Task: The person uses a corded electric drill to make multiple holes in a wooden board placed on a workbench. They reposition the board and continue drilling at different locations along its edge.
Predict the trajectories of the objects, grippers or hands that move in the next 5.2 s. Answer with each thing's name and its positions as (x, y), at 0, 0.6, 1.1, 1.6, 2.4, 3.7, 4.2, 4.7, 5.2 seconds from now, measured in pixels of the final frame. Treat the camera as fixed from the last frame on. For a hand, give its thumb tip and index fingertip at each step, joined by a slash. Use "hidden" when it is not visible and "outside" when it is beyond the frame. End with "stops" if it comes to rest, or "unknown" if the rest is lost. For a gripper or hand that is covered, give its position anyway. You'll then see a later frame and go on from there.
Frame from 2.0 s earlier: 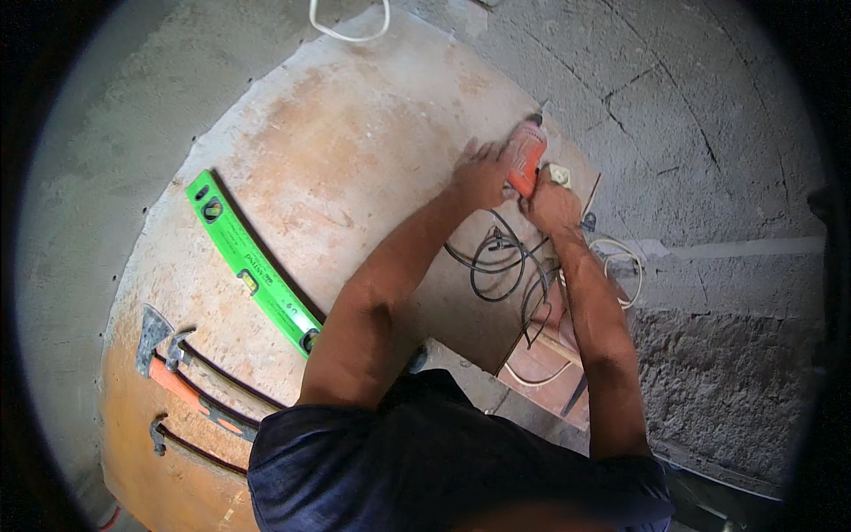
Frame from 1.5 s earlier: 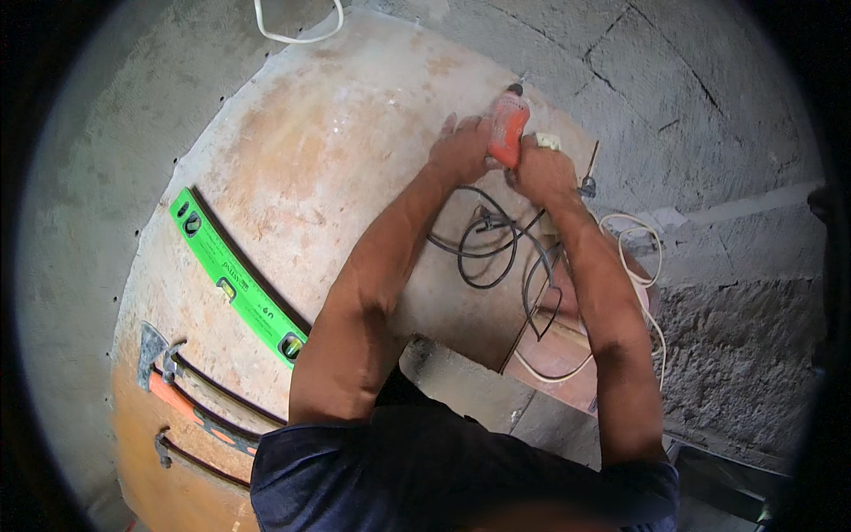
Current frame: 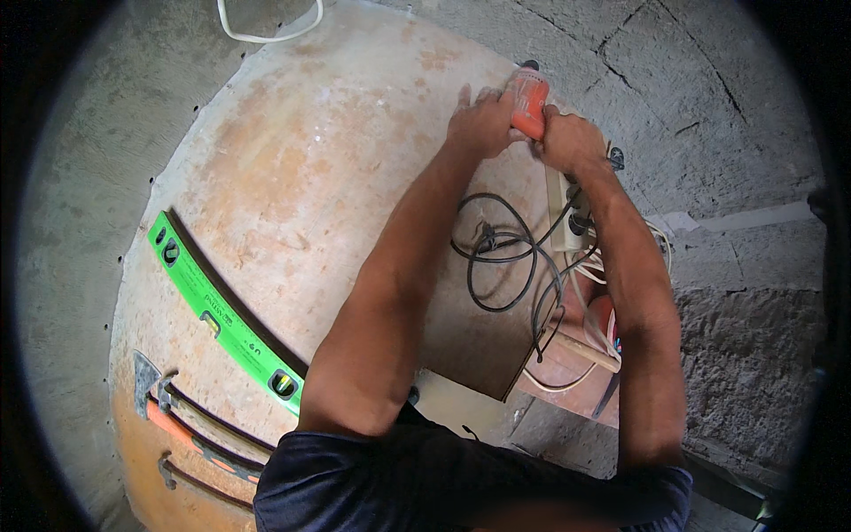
orange corded electric drill: (529, 105) (530, 102) (521, 117) (478, 126) (453, 91) (456, 76) (467, 67) (466, 63) (446, 81)
left hand: (524, 138)/(507, 96) (524, 134)/(507, 92) (511, 150)/(496, 103) (468, 166)/(452, 122) (449, 127)/(430, 86) (449, 108)/(432, 66) (462, 97)/(450, 54) (461, 90)/(444, 59) (432, 113)/(421, 80)
right hand: (543, 140)/(552, 120) (546, 136)/(553, 116) (538, 157)/(546, 134) (495, 173)/(507, 146) (466, 132)/(480, 112) (467, 116)/(481, 92) (482, 105)/(495, 85) (481, 94)/(492, 75) (460, 123)/(472, 99)

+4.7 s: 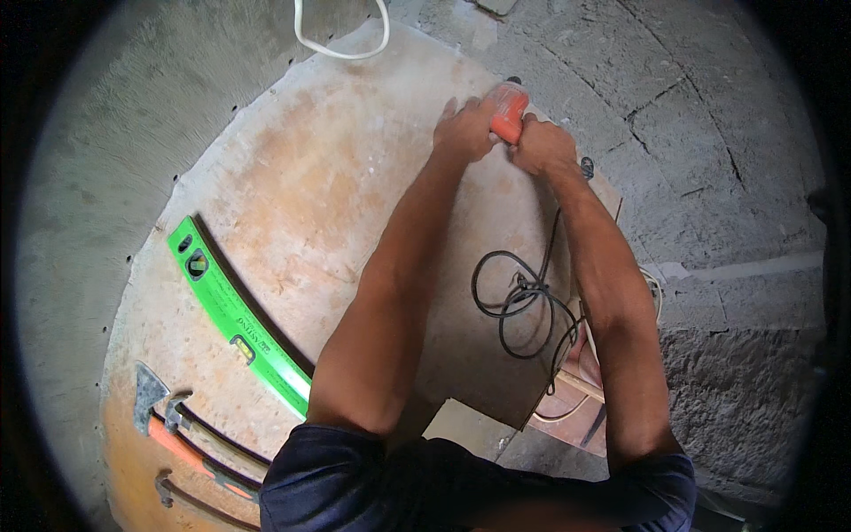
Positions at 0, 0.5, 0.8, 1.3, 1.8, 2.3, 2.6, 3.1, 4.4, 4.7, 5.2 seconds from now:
orange corded electric drill: (508, 113) (490, 130) (478, 152) (466, 184) (532, 189) (616, 226) (663, 247) (738, 317) (580, 234) stops
cream power strip with cable: (586, 234) (586, 234) (586, 234) (586, 234) (586, 234) (586, 234) (582, 239) (586, 269) (569, 350) stops
left hand: (499, 138)/(488, 105) (471, 158)/(466, 124) (456, 186)/(451, 147) (455, 224)/(439, 171) (431, 245)/(414, 202) (561, 267)/(555, 230) (561, 240)/(576, 210) (580, 263)/(598, 252) (569, 275)/(577, 215) (566, 263)/(568, 210) (564, 267)/(569, 221)
right hand: (520, 147)/(530, 128) (500, 173)/(512, 151) (485, 208)/(497, 176) (479, 246)/(488, 206) (551, 255)/(558, 212) (611, 285)/(629, 244) (649, 302)/(669, 270) (707, 369)/(730, 341) (576, 279)/(590, 246) (573, 278)/(588, 245) (571, 280)/(585, 252)

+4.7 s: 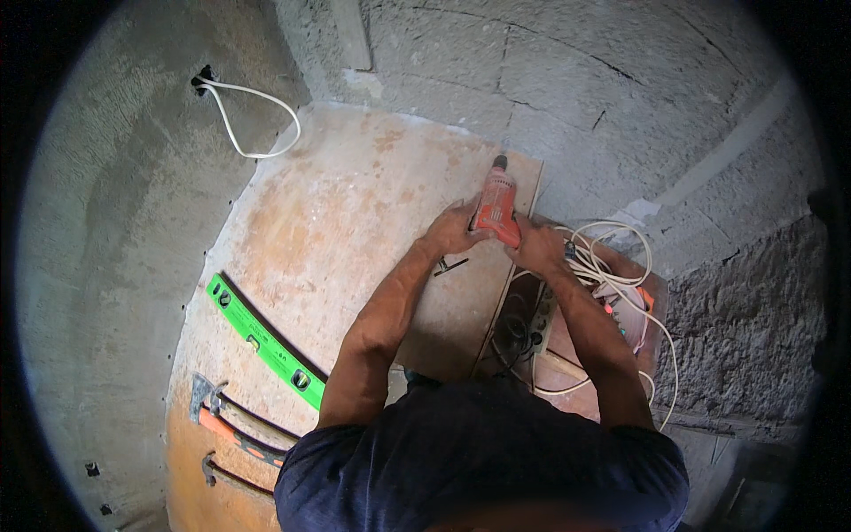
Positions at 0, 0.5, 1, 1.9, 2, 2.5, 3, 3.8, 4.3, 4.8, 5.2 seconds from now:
orange corded electric drill: (497, 206) (498, 208) (496, 207) (509, 214) (517, 216) (518, 216) (520, 218) (517, 212) (517, 208) (519, 196) (521, 188)
left hand: (493, 238)/(482, 193) (491, 241)/(486, 202) (487, 238)/(482, 209) (493, 244)/(488, 214) (502, 247)/(497, 212) (504, 247)/(498, 214) (503, 247)/(497, 211) (506, 244)/(501, 214) (507, 240)/(499, 211) (508, 226)/(501, 200) (509, 213)/(506, 186)
right hand: (511, 249)/(518, 216) (509, 252)/(518, 223) (509, 252)/(518, 219) (523, 259)/(531, 232) (530, 258)/(538, 236) (531, 260)/(540, 233) (534, 261)/(541, 231) (535, 251)/(544, 237) (534, 250)/(542, 231) (536, 233)/(543, 219) (536, 227)/(544, 209)

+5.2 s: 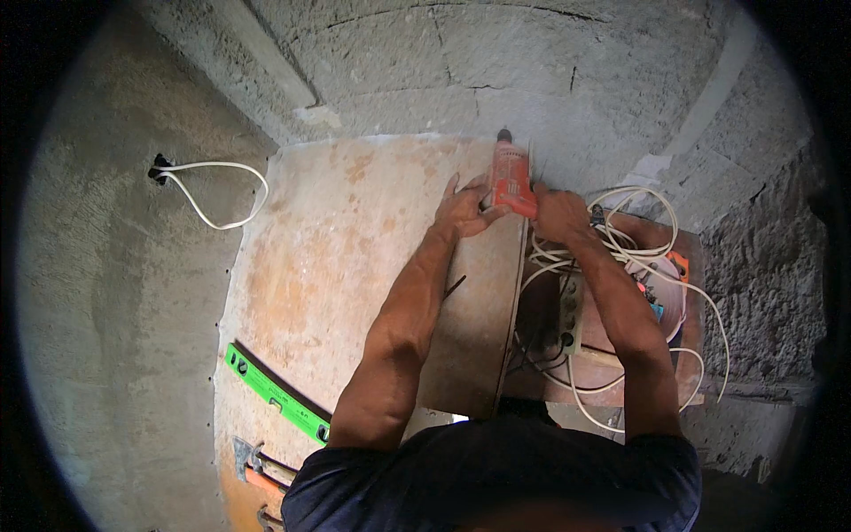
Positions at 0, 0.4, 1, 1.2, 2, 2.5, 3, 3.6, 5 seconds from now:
orange corded electric drill: (512, 180) (509, 173) (503, 189) (506, 176) (515, 201) (473, 208) (465, 203) (471, 201) (471, 167)
small metal chuck key: (453, 287) (453, 287) (453, 287) (453, 287) (444, 298) (428, 284) (422, 288) stops
left hand: (505, 212)/(496, 182) (506, 204)/(493, 172) (493, 236)/(479, 197) (463, 282)/(442, 234) (446, 288)/(454, 256) (438, 283)/(437, 269) (447, 231)/(425, 205) (461, 207)/(454, 185) (463, 167)/(453, 154)
right hand: (539, 219)/(543, 196) (537, 210)/(540, 190) (533, 226)/(534, 208) (534, 214)/(535, 198) (546, 238)/(546, 208) (505, 243)/(504, 214) (493, 239)/(497, 213) (498, 239)/(502, 218) (494, 200)/(497, 176)

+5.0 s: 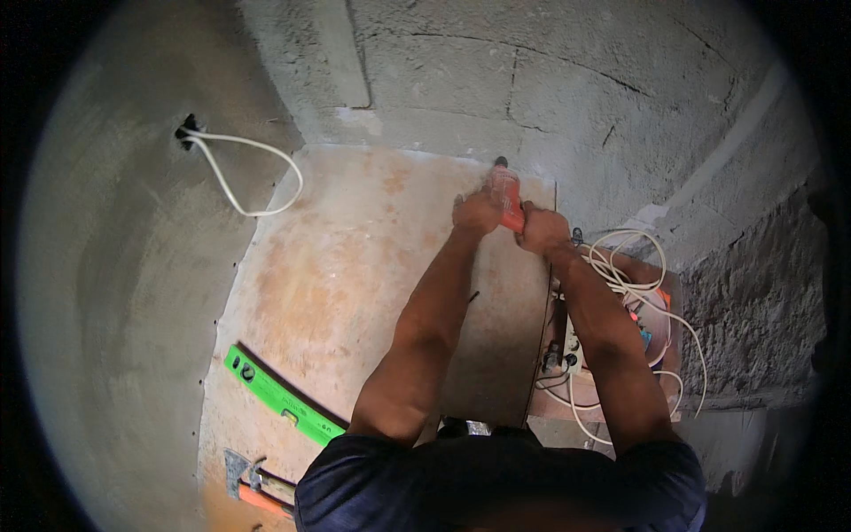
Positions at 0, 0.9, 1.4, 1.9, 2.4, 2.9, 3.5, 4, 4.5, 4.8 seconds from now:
orange corded electric drill: (505, 197) (504, 257) (625, 295) (717, 368) (752, 473) (753, 474) (735, 417) (646, 409) (617, 414) (599, 429)
small metal chuck key: (472, 297) (472, 297) (472, 297) (462, 302) (437, 296) stops
left hand: (500, 196)/(487, 182) (426, 301)/(403, 270) (416, 295)/(400, 270) (458, 307)/(454, 284) (431, 303)/(428, 285) (551, 331)/(553, 299) (635, 400)/(631, 386) (625, 368)/(626, 371) (580, 391)/(571, 374) (568, 415)/(558, 391)
right hand: (523, 230)/(527, 208) (524, 292)/(526, 262) (599, 343)/(628, 311) (664, 410)/(679, 402) (705, 489)/(735, 469) (716, 493)/(738, 468) (710, 449)/(709, 437) (628, 436)/(636, 408) (666, 377)/(664, 377) (652, 372)/(645, 372)

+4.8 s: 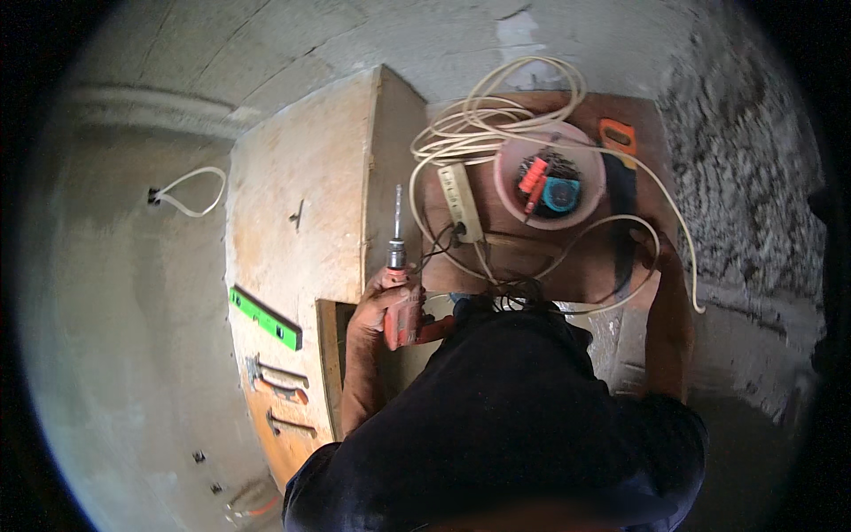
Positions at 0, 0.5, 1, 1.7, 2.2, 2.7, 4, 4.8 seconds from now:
orange corded electric drill: (403, 309) (393, 313) (337, 213) (333, 202) (324, 200) stops
hand saw with orange handle: (621, 199) (636, 177) (668, 238) (671, 316) (646, 353) (275, 229) (263, 255) (263, 255)
pink plastic tub of tools: (549, 176) (549, 176) (549, 176) (549, 176) (549, 176) (549, 176) (567, 178) (573, 189)
left hand: (406, 292)/(407, 267) (397, 283)/(393, 269) (328, 170)/(338, 168) (325, 167)/(319, 160) (339, 198)/(323, 182) (219, 283)/(217, 274) (396, 268)/(394, 253) (538, 251)/(535, 235)
right hand: (646, 236)/(640, 237) (658, 218)/(665, 215) (685, 264)/(697, 271) (670, 298)/(677, 307) (634, 407)/(630, 408) (300, 249)/(306, 234) (591, 145)/(595, 139) (612, 162)/(613, 167)

